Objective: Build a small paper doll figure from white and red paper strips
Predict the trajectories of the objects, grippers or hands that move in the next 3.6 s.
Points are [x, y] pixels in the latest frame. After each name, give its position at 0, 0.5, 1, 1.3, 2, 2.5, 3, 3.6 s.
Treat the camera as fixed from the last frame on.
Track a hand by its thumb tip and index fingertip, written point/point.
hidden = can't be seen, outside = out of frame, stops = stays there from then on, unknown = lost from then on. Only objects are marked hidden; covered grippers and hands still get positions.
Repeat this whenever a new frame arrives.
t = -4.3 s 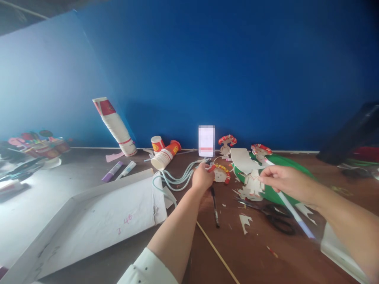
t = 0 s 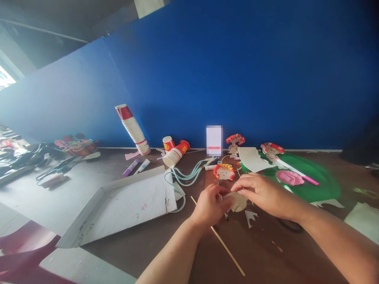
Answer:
white paper doll body cutout: [237, 202] [222, 190] [226, 191] [226, 190] [224, 190] [226, 192] stops
left hand: [232, 199]/[229, 195] [222, 193]/[221, 189] [215, 186]/[215, 188] [214, 183]/[214, 184] [225, 179]/[220, 182] [226, 184]/[222, 183] stops
right hand: [239, 188]/[231, 192] [235, 170]/[235, 173] [229, 186]/[229, 190] stops

